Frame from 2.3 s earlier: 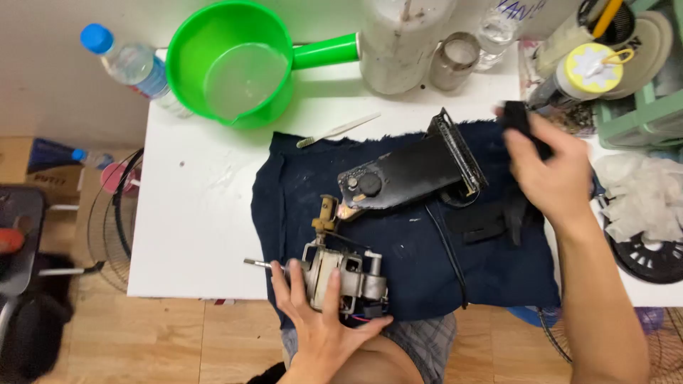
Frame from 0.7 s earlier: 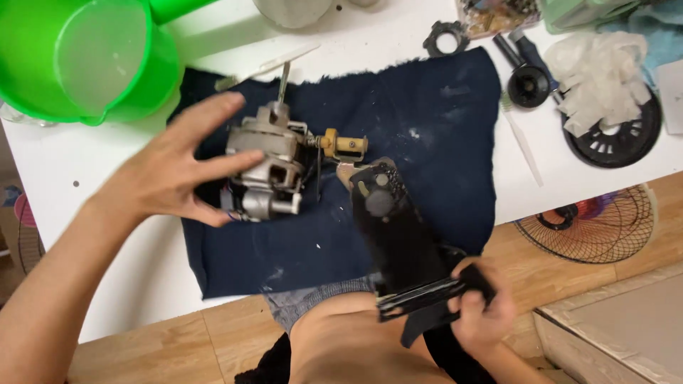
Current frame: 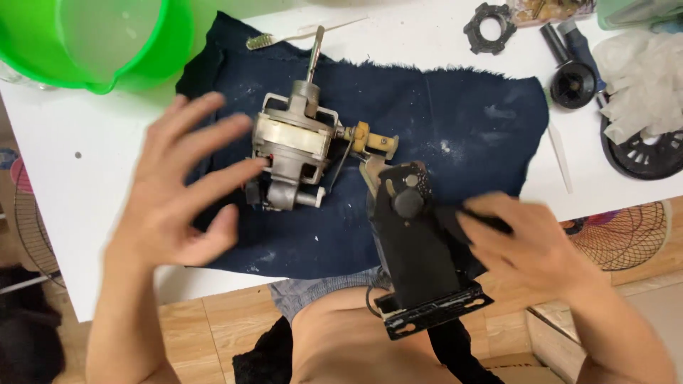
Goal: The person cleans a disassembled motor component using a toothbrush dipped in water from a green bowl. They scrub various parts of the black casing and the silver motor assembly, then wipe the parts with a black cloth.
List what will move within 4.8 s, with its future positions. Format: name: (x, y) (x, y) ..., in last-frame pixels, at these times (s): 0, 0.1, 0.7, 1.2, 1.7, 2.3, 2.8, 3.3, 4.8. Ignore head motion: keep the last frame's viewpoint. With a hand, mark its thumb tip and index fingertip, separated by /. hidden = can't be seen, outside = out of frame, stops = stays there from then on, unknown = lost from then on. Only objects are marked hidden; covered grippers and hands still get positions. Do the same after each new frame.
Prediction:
fan motor with black mounting bracket: (384, 192) (384, 192) (402, 181) (407, 180) (406, 177) (404, 179) (405, 181) (402, 186) (394, 202)
black wiping cloth: (464, 235) (460, 209) (464, 209) (461, 199) (466, 207) (452, 223) (445, 224) (448, 234) (495, 278)
left hand: (236, 203)/(263, 166) (337, 233)/(341, 170) (402, 241)/(389, 152) (405, 241)/(391, 150) (404, 242)/(395, 139) (404, 240)/(391, 141) (404, 241)/(390, 145) (403, 244)/(389, 146) (375, 197)/(401, 135)
right hand: (473, 237)/(467, 221) (462, 193)/(445, 181) (465, 210)/(442, 208) (471, 189)/(441, 191) (465, 166)/(434, 172) (451, 226)/(435, 221) (450, 207)/(426, 221) (469, 236)/(433, 229) (420, 334)/(470, 269)

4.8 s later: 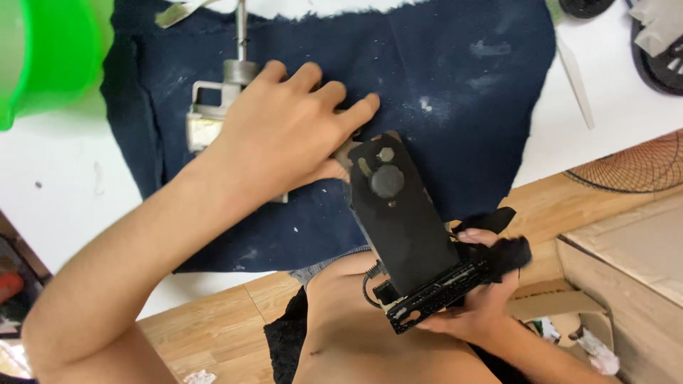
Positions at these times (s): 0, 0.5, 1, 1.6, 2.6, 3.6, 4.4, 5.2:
fan motor with black mounting bracket: (374, 179) (333, 191) (264, 195) (318, 177) (278, 176) (225, 190) (203, 182) (199, 189)
black wiping cloth: (502, 245) (530, 238) (500, 105) (472, 184) (585, 72) stops
left hand: (350, 178)/(367, 101) (325, 150)/(277, 117) (208, 225)/(102, 195) (271, 239)/(228, 199) (255, 240)/(223, 205) (165, 193)/(178, 205) (159, 189)/(172, 197) (145, 189)/(162, 187)
right hand: (420, 314)/(473, 237) (417, 311)/(521, 223) (406, 215)/(483, 73) (431, 175)/(464, 65) (447, 146)/(495, 60) outside outside outside

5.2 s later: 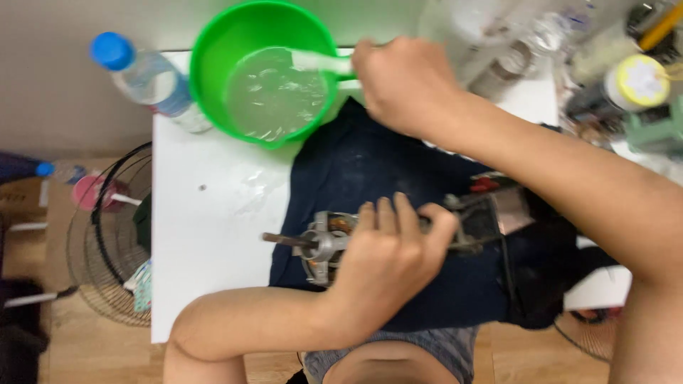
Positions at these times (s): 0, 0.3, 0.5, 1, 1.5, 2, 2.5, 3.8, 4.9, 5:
white toothbrush: (344, 65) (485, 106) (598, 223) (551, 241) (525, 257) (514, 240) (525, 237) (541, 220) (527, 233) (552, 222)
left hand: (418, 213)/(423, 215) (437, 259)/(428, 198) (440, 254)/(413, 225) (434, 258)/(416, 218) (434, 256)/(416, 215) (435, 254)/(413, 216) (436, 254)/(413, 218) (437, 246)/(413, 220) (432, 238)/(413, 217) (431, 240)/(414, 216)
right hand: (364, 67)/(377, 68) (486, 126)/(495, 102) (601, 245)/(599, 216) (538, 274)/(559, 246) (525, 280)/(542, 255) (524, 265)/(537, 237) (539, 258)/(547, 234) (549, 264)/(543, 235) (539, 229)/(518, 242) (536, 228)/(516, 236)

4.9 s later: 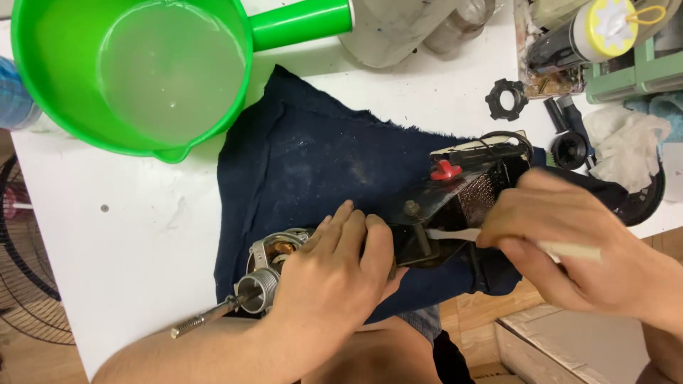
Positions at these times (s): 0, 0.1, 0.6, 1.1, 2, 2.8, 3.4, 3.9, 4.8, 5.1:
white toothbrush: (502, 241) (529, 228) (459, 247) (509, 234) (548, 212) (481, 216) (458, 219) (465, 226) (549, 222) (547, 215)
left hand: (395, 248)/(373, 229) (395, 249)/(373, 227) (401, 253)/(374, 225) (399, 253)/(375, 228) (404, 257)/(371, 239) (397, 258)/(371, 239) (396, 258)/(370, 238) (396, 254)/(370, 239) (395, 254)/(366, 249) (394, 255)/(364, 256)
right hand: (516, 239)/(491, 249) (512, 236)/(489, 243) (504, 258)/(485, 237) (495, 246)/(486, 233) (508, 205)/(505, 220) (500, 228)/(489, 230) (498, 216)/(480, 205) (477, 238)/(468, 235) (618, 230)/(572, 234) (656, 244)/(573, 225)

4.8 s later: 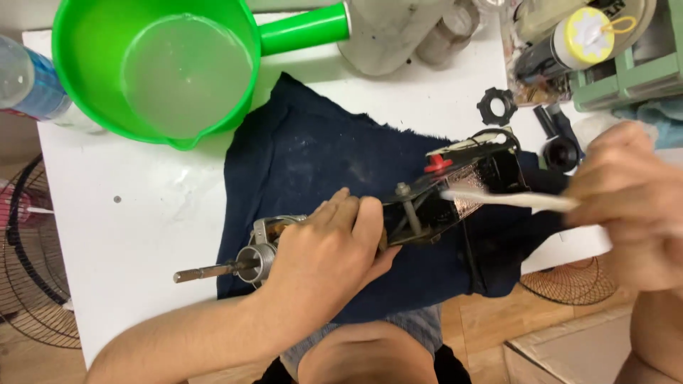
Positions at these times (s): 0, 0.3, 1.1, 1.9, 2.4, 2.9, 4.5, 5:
white toothbrush: (528, 201) (528, 197) (542, 177) (543, 212) (462, 164) (481, 150) (499, 201) (468, 230)
right hand: (588, 202)/(550, 211) (624, 213)/(553, 207) (578, 188)/(536, 188) (518, 213)/(501, 214) (460, 159)/(468, 193) (452, 160)/(455, 161) (465, 201)/(456, 217) (448, 236)/(426, 235)

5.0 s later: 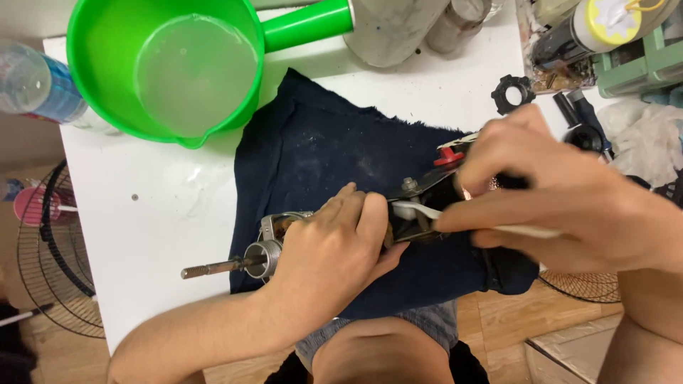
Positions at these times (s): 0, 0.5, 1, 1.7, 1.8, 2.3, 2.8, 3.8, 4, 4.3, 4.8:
white toothbrush: (475, 222) (432, 237) (471, 259) (422, 245) (449, 245) (467, 234) (463, 226) (568, 194) (523, 245) (564, 186) (209, 64)
right hand: (454, 228)/(431, 227) (455, 240)/(437, 251) (461, 253)/(436, 257) (444, 231)/(430, 258) (444, 229)/(428, 256) (464, 230)/(450, 249) (480, 235)/(461, 238) (606, 204)/(570, 200) (553, 269)/(532, 260) (634, 227)/(581, 199) (210, 67)/(231, 64)

